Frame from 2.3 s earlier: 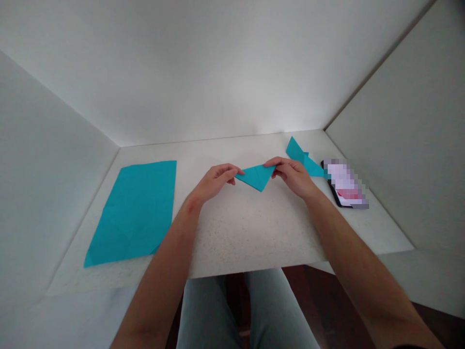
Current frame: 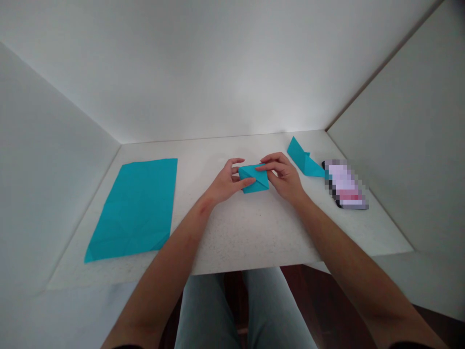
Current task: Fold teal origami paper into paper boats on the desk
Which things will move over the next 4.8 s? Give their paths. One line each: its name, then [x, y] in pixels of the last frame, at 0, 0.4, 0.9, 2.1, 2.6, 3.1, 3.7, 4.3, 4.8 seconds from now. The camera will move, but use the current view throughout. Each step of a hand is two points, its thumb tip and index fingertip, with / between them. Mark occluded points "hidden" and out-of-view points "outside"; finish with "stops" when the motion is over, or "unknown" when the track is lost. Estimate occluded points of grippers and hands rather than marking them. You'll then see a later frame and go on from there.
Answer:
teal folded paper boat: [255, 178] [250, 173] [254, 175] [252, 165] [256, 201] [254, 210] [253, 214] [257, 217] [291, 177]
left hand: [255, 180]/[244, 161] [248, 167]/[242, 164] [246, 162]/[243, 165] [237, 158]/[238, 167] [243, 199]/[239, 185] [257, 229]/[252, 204] [242, 234]/[224, 206] [245, 231]/[215, 203] [245, 230]/[221, 203]
right hand: [264, 168]/[257, 170] [253, 179]/[255, 164] [263, 165]/[265, 171] [262, 168]/[265, 174] [269, 196]/[272, 207] [260, 226]/[257, 206] [275, 216]/[276, 199] [272, 227]/[273, 221] [306, 185]/[307, 185]

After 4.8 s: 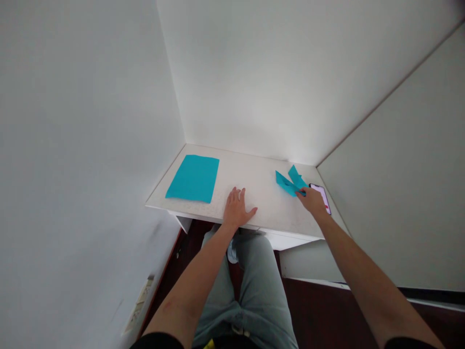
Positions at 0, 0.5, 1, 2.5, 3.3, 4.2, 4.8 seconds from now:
teal origami paper sheet: [195, 178] [195, 178] [202, 175] [246, 202] [250, 211] [252, 201] [252, 200]
left hand: [255, 207]/[244, 188] [254, 206]/[246, 191] [253, 213]/[252, 202] [236, 191]/[229, 181] [224, 234]/[238, 210] [236, 205]/[230, 187] [248, 205]/[250, 190]
right hand: [297, 193]/[298, 194] [216, 201]/[215, 191] [221, 185]/[219, 185] [264, 211]/[265, 198] [273, 238]/[264, 216] [269, 210]/[279, 193] [242, 196]/[244, 188]

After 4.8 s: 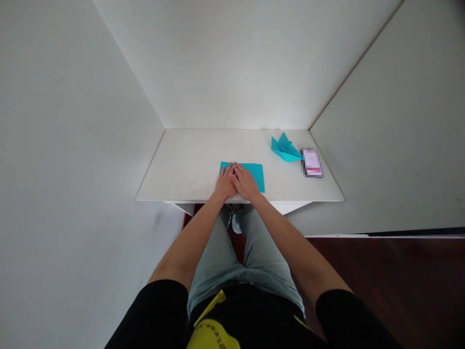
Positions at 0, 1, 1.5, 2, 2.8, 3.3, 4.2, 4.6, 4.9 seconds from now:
teal origami paper sheet: [243, 176] [247, 183] [244, 180] [244, 180] [249, 181] [248, 180] [252, 191] stops
left hand: [240, 182]/[240, 167] [236, 182]/[239, 175] [242, 189]/[242, 176] [243, 191]/[243, 177] [241, 188]/[240, 179] [251, 192]/[245, 179] [245, 191]/[252, 191] [253, 205]/[251, 194] [245, 193]/[250, 188]
right hand: [231, 174]/[233, 165] [251, 204]/[252, 184] [251, 183]/[256, 170] [266, 183]/[264, 175] [256, 188]/[257, 178] [256, 188]/[256, 179] [260, 193]/[254, 183] [255, 201]/[255, 186] [258, 191]/[256, 182]

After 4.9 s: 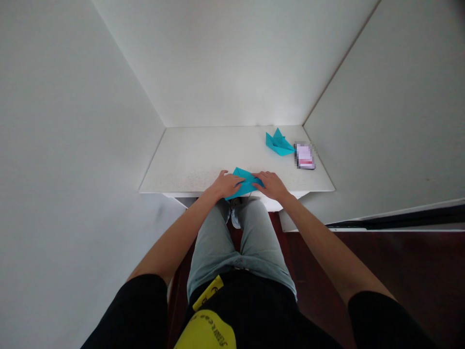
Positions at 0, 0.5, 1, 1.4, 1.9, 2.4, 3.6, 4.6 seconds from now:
left hand: [240, 185]/[245, 181] [243, 189]/[245, 182] [231, 194]/[234, 179] [228, 190]/[231, 187] [225, 178]/[226, 177] [228, 193]/[234, 184] [255, 193]/[258, 186] [249, 184]/[249, 180]
right hand: [252, 183]/[251, 175] [249, 179]/[246, 172] [247, 193]/[252, 174] [257, 188]/[257, 185] [261, 175]/[262, 177] [255, 186]/[250, 180] [260, 185]/[265, 179] [258, 191]/[256, 184]

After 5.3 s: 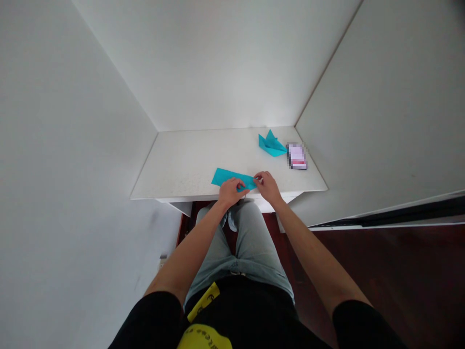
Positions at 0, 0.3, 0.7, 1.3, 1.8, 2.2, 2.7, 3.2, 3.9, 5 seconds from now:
teal origami paper sheet: [235, 179] [235, 178] [235, 186] [234, 187] [236, 187] [238, 187] [236, 190] [233, 190] [236, 179] [236, 184]
left hand: [247, 190]/[243, 187] [246, 184]/[244, 185] [224, 202]/[224, 186] [220, 188]/[217, 181] [222, 189]/[221, 183] [222, 188]/[222, 184] [222, 190]/[227, 188] [223, 199]/[228, 191] [221, 183]/[217, 178] [225, 196]/[227, 192]
right hand: [254, 179]/[252, 179] [250, 190]/[245, 185] [246, 188]/[246, 178] [247, 187]/[247, 182] [246, 186]/[244, 176] [253, 179]/[250, 171] [251, 183]/[245, 182] [240, 197]/[233, 184] [253, 184]/[254, 184] [251, 190]/[249, 185]

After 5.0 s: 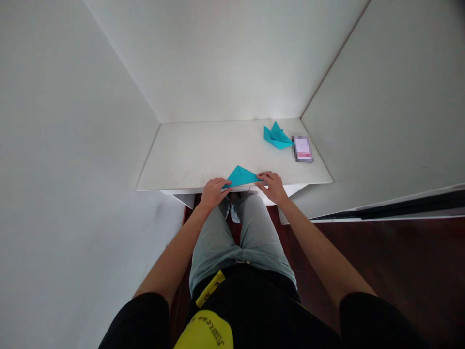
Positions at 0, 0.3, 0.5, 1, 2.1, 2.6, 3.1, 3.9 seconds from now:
teal origami paper sheet: [241, 176] [241, 177] [242, 176] [244, 177] [252, 166] [247, 170] [247, 170] [247, 177]
left hand: [231, 188]/[232, 184] [235, 187]/[236, 176] [235, 186]/[237, 174] [239, 185]/[241, 172] [240, 173]/[243, 163] [248, 173]/[242, 162] [238, 171]/[238, 158] [244, 180]/[247, 168]
right hand: [256, 182]/[254, 178] [256, 181]/[253, 178] [257, 180]/[254, 176] [254, 182]/[255, 174] [248, 170]/[252, 163] [247, 173]/[244, 163] [252, 168]/[249, 159] [250, 185]/[247, 171]

